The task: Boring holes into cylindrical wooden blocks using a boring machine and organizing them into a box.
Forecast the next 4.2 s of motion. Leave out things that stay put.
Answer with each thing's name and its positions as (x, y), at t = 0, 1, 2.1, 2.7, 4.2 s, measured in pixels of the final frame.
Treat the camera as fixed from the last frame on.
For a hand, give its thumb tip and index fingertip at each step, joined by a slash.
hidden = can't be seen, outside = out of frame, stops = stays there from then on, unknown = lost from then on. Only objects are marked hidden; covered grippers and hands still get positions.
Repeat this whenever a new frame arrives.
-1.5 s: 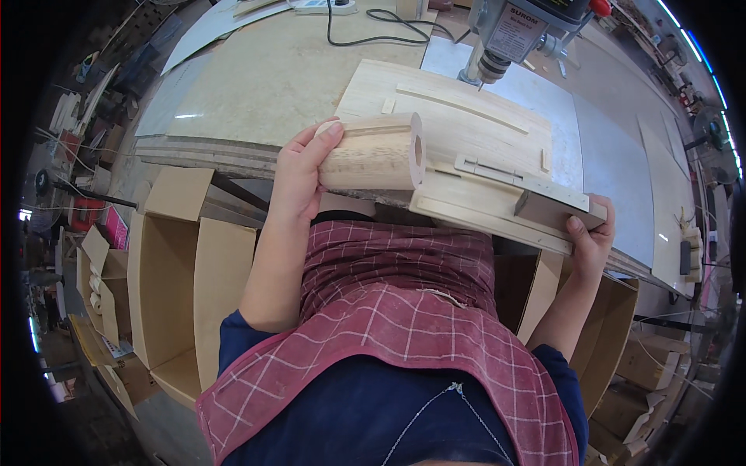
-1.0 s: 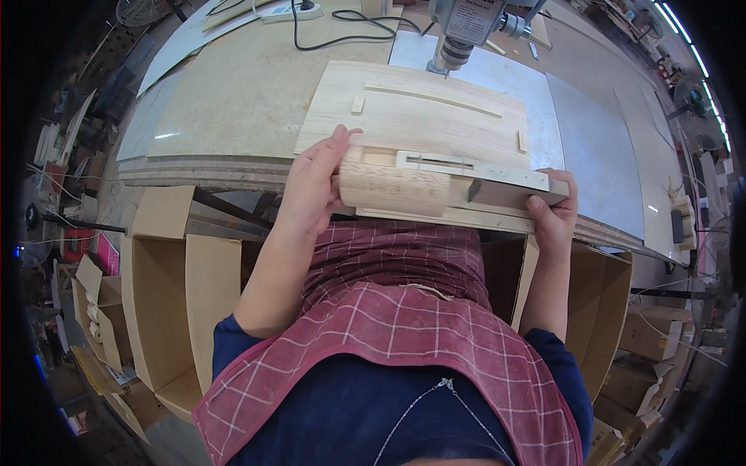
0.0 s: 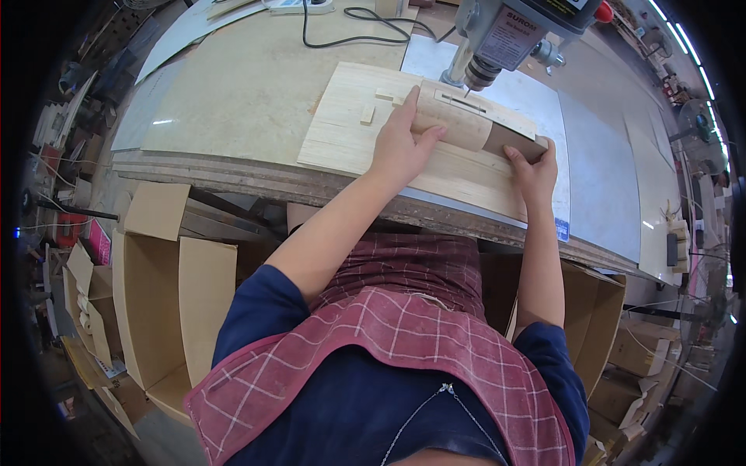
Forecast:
pale cylindrical wooden block: (452, 121) (430, 115) (435, 114) (429, 112) (455, 122)
slotted wooden drilling jig: (492, 136) (475, 130) (478, 129) (474, 128) (498, 137)
drill press feed lever with red knob: (591, 22) hidden (574, 68) (549, 88) hidden
left hand: (440, 134)/(410, 90) (435, 138)/(398, 85) (436, 136)/(398, 83) (433, 136)/(397, 85) (458, 142)/(421, 88)
right hand: (507, 148)/(530, 142) (511, 139)/(535, 118) (597, 57)/(596, 73) (536, 108)/(534, 123) (597, 65)/(590, 86)

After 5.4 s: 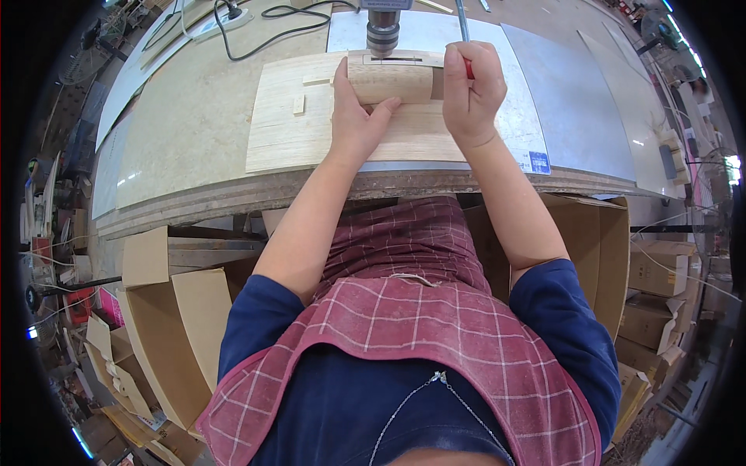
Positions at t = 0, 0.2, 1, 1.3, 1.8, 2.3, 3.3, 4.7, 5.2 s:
pale cylindrical wooden block: (390, 82) (384, 84) (405, 76) (404, 70) (393, 105) (237, 178) (187, 234) (161, 335) (204, 375)
slotted wooden drilling jig: (437, 83) (433, 85) (464, 79) (467, 71) (463, 104) (435, 128) (427, 132) (470, 110) (481, 106)
drill press feed lever with red knob: (463, 28) (510, 6) hidden hidden hidden hidden hidden hidden hidden
left hand: (397, 102)/(345, 60) (392, 104)/(341, 64) (407, 101)/(362, 55) (399, 97)/(361, 49) (386, 133)/(346, 78) (232, 206)/(193, 171) (168, 261)/(180, 223) (160, 356)/(155, 349) (199, 383)/(194, 382)
right hand: (452, 52)/(454, 51) outside unknown

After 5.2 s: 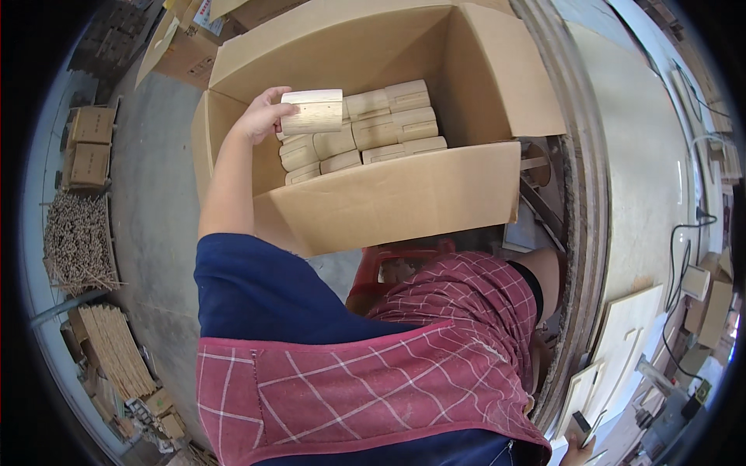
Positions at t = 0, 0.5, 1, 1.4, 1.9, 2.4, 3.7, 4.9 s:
pale cylindrical wooden block: (311, 111) (300, 177) (296, 179) hidden hidden hidden hidden hidden
tan cylindrical wooden block: hidden hidden hidden hidden hidden hidden (442, 436) (602, 381)
slotted wooden drilling jig: (579, 414) (582, 421) (573, 417) (563, 401) (563, 394) (584, 358) (584, 358) (584, 369)
left hand: (298, 107)/(293, 90) (288, 175)/(292, 166) (295, 184)/(295, 161) (289, 120)/(288, 100) (507, 188)/(537, 160) (558, 307)/(584, 295) (568, 371)/(589, 351) (598, 384)/(633, 362)
right hand: (573, 434)/(585, 434) (582, 437)/(590, 433) (563, 443)/(579, 434) (563, 434)/(575, 432) (557, 441)/(572, 441) (454, 453)/(453, 456) (437, 429)/(441, 434) (597, 439)/(609, 448)

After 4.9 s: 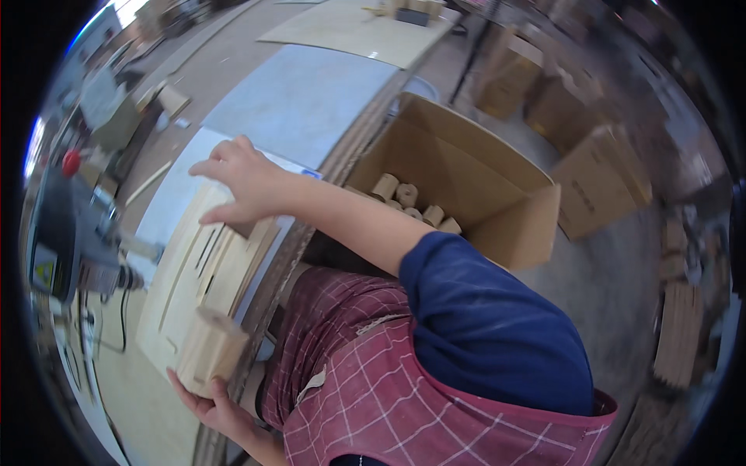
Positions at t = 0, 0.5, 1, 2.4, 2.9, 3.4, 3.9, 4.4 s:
tan cylindrical wooden block: (210, 349) (206, 359) (208, 362) (190, 313) (185, 320) (185, 317) (185, 321) (181, 315)
slotted wooden drilling jig: (237, 242) (267, 245) (267, 239) (235, 220) (231, 231) (231, 231) (224, 240) (219, 235)
drill press feed lever with red knob: (75, 164) hidden hidden hidden hidden hidden hidden (117, 210)
left hand: (217, 375)/(173, 363) (223, 385)/(173, 383) (209, 382)/(181, 373) (201, 327)/(162, 329) (201, 328)/(156, 334) (202, 326)/(156, 333) (202, 328)/(157, 335) (200, 320)/(156, 329)
right hand: (213, 230)/(195, 177) (258, 243)/(247, 217) (257, 247)/(248, 224) (218, 254)/(206, 224) (211, 266)/(193, 234) (125, 139)/(121, 115) (42, 195)/(63, 169) (105, 217)/(118, 189)

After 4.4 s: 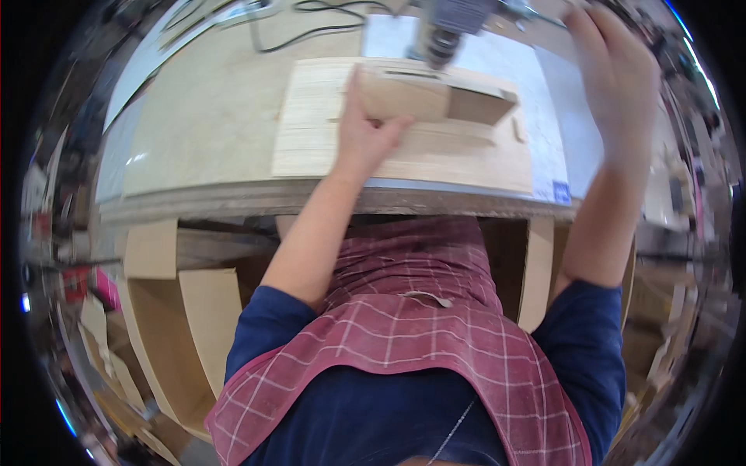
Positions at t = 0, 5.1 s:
tan cylindrical wooden block: (404, 98) (445, 99)
slotted wooden drilling jig: (455, 105) (486, 115)
left hand: (414, 122)/(364, 72) (446, 121)/(397, 73)
right hand: (578, 23)/(581, 27) outside

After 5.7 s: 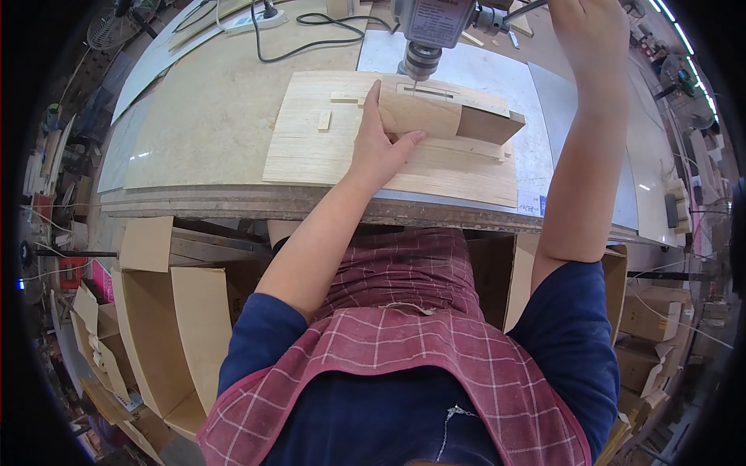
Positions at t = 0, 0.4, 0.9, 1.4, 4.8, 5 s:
tan cylindrical wooden block: (420, 115) (420, 113) (420, 114) (432, 107) (453, 106) (434, 108)
slotted wooden drilling jig: (466, 123) (468, 122) (467, 124) (470, 115) (493, 135) (473, 125)
drill press feed lever with red knob: (530, 8) (518, 34) (509, 59) hidden hidden hidden
left hand: (422, 136)/(378, 87) (422, 134)/(377, 86) (424, 136)/(377, 87) (429, 130)/(384, 83) (457, 134)/(416, 72) (430, 131)/(389, 85)
right hand: outside (544, 33)/(534, 41) (508, 87)/(502, 92) (495, 95)/(495, 93) unknown

